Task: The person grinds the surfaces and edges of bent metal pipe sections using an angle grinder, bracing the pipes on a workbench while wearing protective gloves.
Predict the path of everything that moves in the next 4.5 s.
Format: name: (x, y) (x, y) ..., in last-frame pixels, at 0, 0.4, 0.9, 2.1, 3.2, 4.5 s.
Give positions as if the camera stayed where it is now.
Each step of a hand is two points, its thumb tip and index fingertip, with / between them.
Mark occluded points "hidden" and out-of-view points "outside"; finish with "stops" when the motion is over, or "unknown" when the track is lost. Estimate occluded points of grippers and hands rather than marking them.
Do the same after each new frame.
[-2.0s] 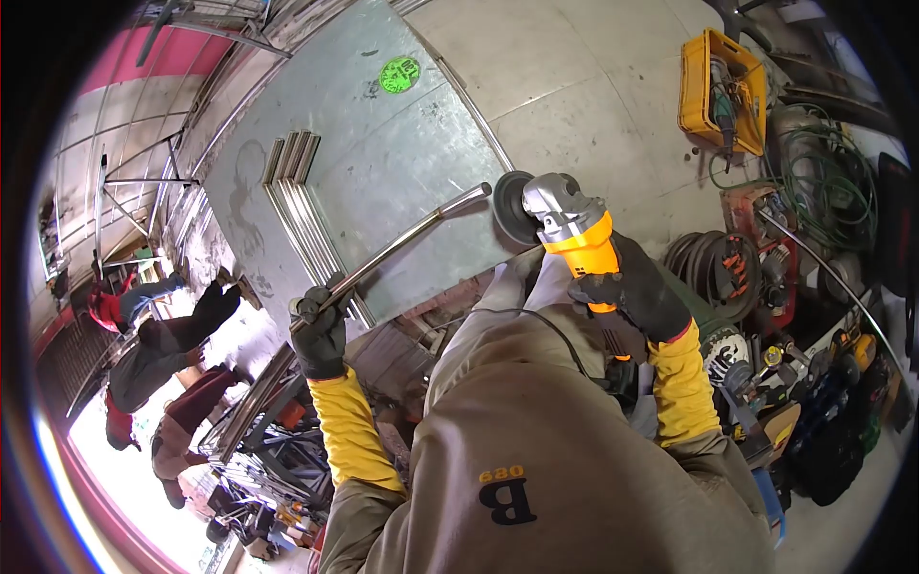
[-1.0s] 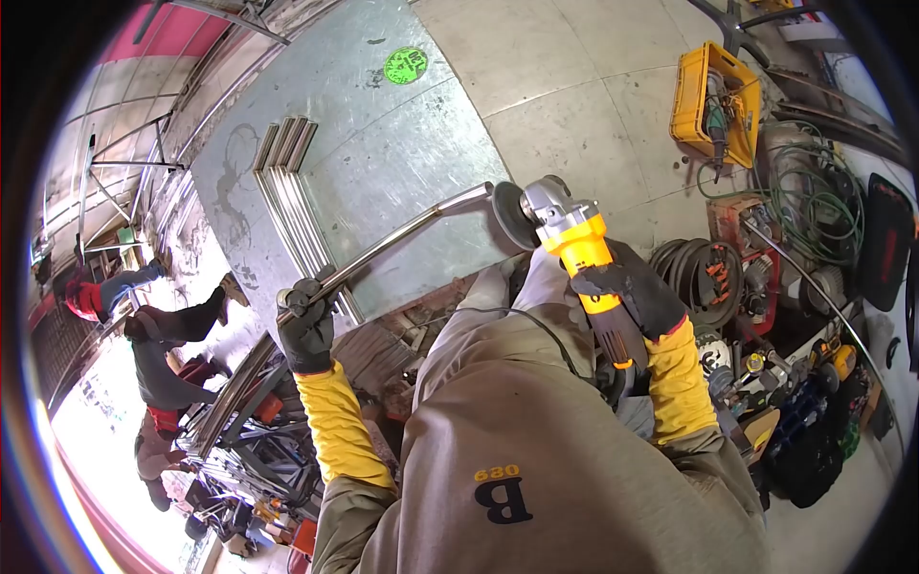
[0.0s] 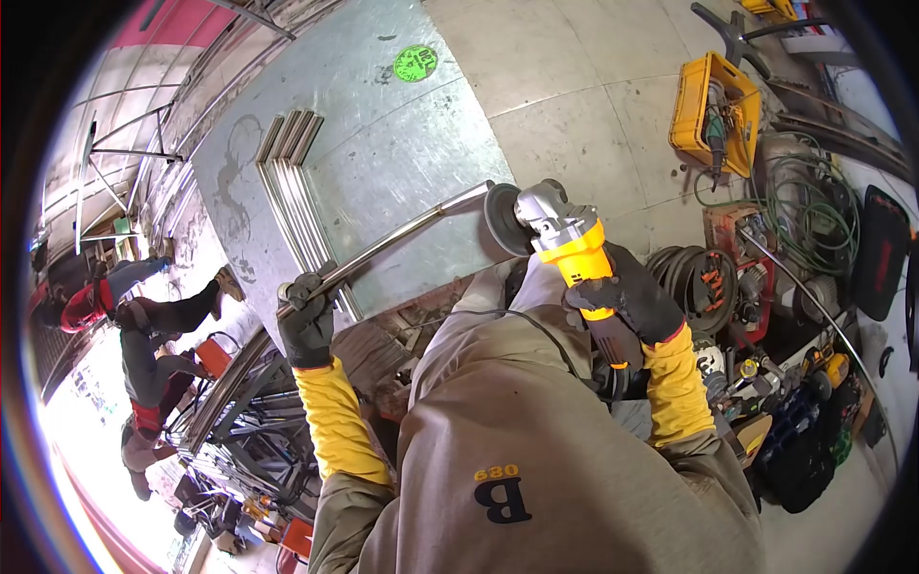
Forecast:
yellow angle grinder: (580, 258) (586, 249) (577, 264) (525, 194) (524, 198) (521, 207)
bent steel pipe: (385, 243) (388, 243) (386, 245) (390, 228) (387, 230) (395, 216)
left hand: (318, 303)/(298, 299) (318, 302)/(299, 299) (321, 307)/(301, 305) (364, 301)/(345, 277) (413, 297)/(373, 251) (402, 154)/(359, 112)
right hand: (574, 287)/(562, 257) (597, 270)/(572, 257) (588, 284)/(564, 268) (504, 212)/(506, 196) (519, 191)/(507, 185) (504, 205)/(508, 189)

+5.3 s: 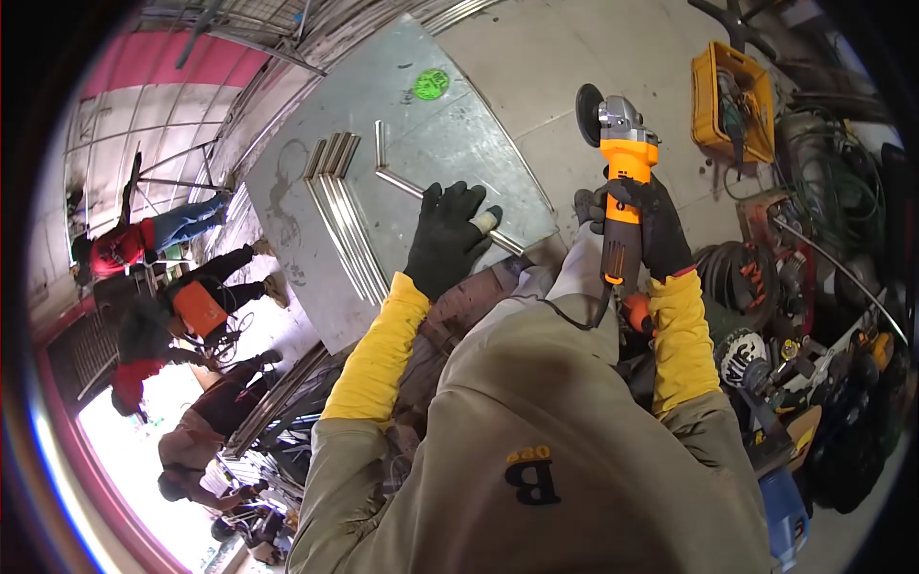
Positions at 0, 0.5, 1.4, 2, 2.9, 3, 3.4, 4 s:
yellow angle grinder: (625, 175) (642, 183) (615, 177) (614, 181) (616, 182) (616, 178) (610, 171) (627, 169)
bent steel pipe: (431, 199) (457, 194) (463, 180) (463, 180) (461, 181) (463, 180) (462, 181) (451, 191)
left hand: (487, 237)/(496, 211) (511, 170)/(504, 145) (517, 164)/(513, 138) (516, 167)/(511, 137) stops
right hand: (621, 181)/(611, 175) (647, 193)/(626, 190) (623, 178)/(607, 192) (622, 187)/(606, 198) (624, 185)/(607, 199) (626, 186)/(610, 198) (620, 177)/(605, 193) (629, 173)/(614, 181)

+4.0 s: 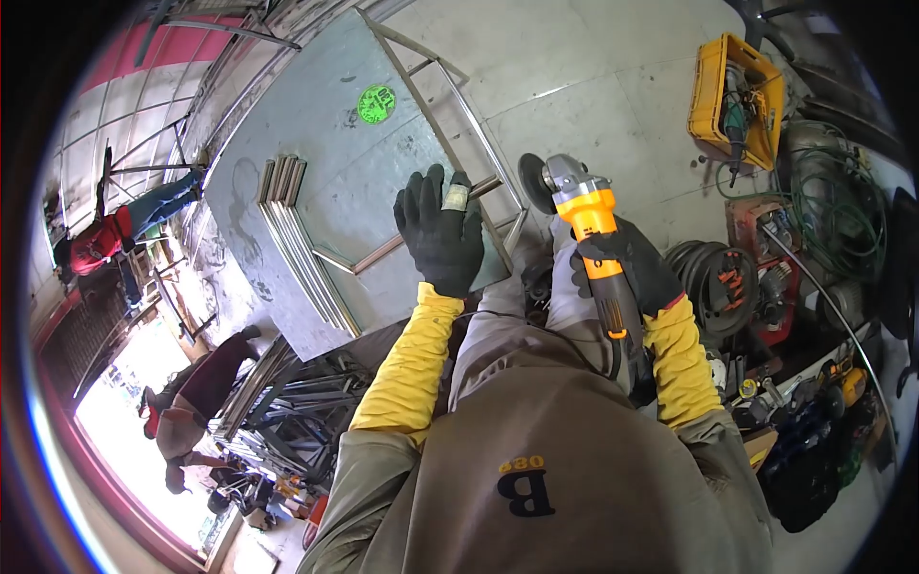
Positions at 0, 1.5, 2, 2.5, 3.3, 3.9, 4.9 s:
yellow angle grinder: (592, 227) (476, 240) (467, 253) stops
bent steel pipe: (396, 241) (266, 328) (247, 368) (252, 367) (273, 318) stops
left hand: (468, 213)/(460, 176) (261, 360)/(269, 346) (248, 404)/(256, 373) (250, 401)/(263, 379) (341, 321)/(330, 319) (378, 337)/(365, 319) (380, 328)/(360, 318)
right hand: (591, 239)/(576, 233) (463, 257)/(462, 231) (454, 264)/(454, 240) (455, 260)/(451, 236) (458, 252)/(459, 230) (454, 255)/(451, 239) (454, 252)/(453, 229)

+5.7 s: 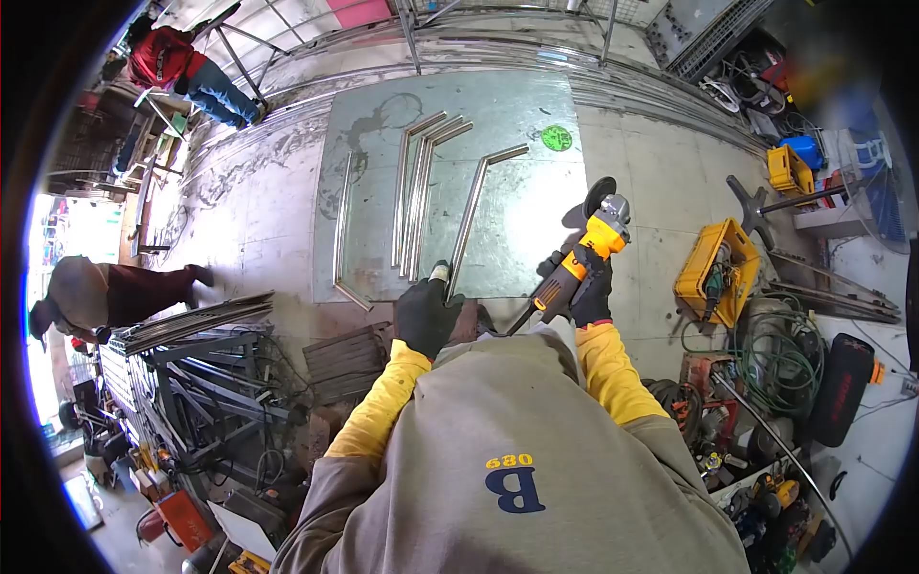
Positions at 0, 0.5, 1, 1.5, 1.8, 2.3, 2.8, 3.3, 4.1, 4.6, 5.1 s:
bent steel pipe: (468, 215) (458, 219) (388, 226) (403, 220) (393, 219) (404, 264) (416, 281) (452, 290) (458, 279) (454, 268) (453, 262)
left hand: (460, 299)/(445, 266) (436, 303)/(440, 287) (319, 255)/(312, 230) (353, 223)/(313, 190) (339, 216)/(348, 195) (410, 249)/(404, 215) (423, 278)/(426, 265) (462, 283)/(463, 270) (474, 273)/(473, 253) (453, 258)/(455, 245) (451, 253)/(454, 243)

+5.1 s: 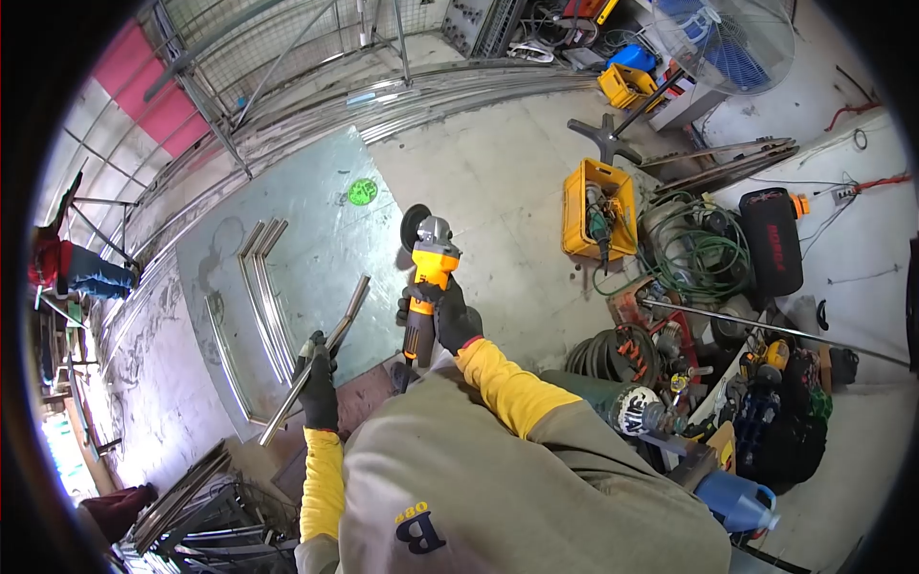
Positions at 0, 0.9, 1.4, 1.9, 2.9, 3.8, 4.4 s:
yellow angle grinder: (429, 276) (429, 276) (500, 297) (502, 324) (490, 317) (491, 306) (491, 308)
bent steel pipe: (319, 359) (319, 355) (364, 341) (396, 346) stops
left hand: (319, 348)/(319, 336) (322, 345)/(321, 333) (379, 330)/(373, 310) (403, 336)/(407, 320) (408, 345)/(415, 329) stops
right hand: (416, 287)/(414, 277) (415, 286)/(414, 275) (486, 309)/(487, 299) (490, 345)/(495, 324) (480, 343)/(494, 316) (482, 336)/(497, 313) (482, 334)/(493, 307)

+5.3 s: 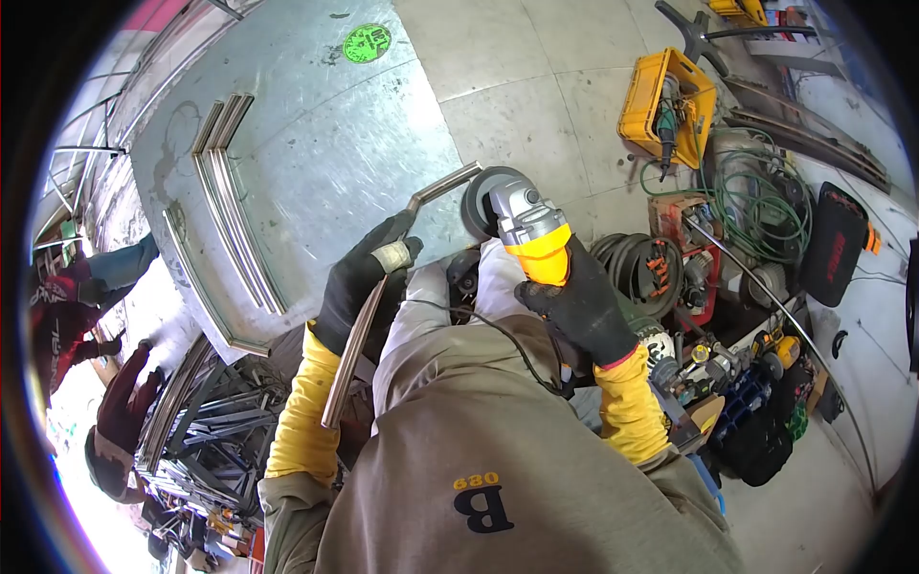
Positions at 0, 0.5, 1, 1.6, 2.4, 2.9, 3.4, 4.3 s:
yellow angle grinder: (540, 251) (536, 248) (537, 244) (534, 237) (602, 234) (573, 237) (566, 274) (594, 256)
bent steel pipe: (382, 277) (376, 274) (369, 272) (363, 268) (365, 239) (357, 242) (358, 244) (368, 243)
left hand: (403, 271)/(415, 244) (400, 263)/(413, 234) (397, 258)/(408, 233) (390, 257)/(404, 227) (360, 225)/(360, 211) (359, 238)/(354, 223) (358, 236)/(354, 222) (392, 288)/(386, 242)
right hand: (523, 289)/(540, 241) (519, 286)/(538, 240) (517, 282)/(532, 233) (516, 275)/(529, 229) (591, 228)/(580, 205) (556, 246)/(546, 231) (545, 286)/(545, 256) (568, 267)/(571, 241)

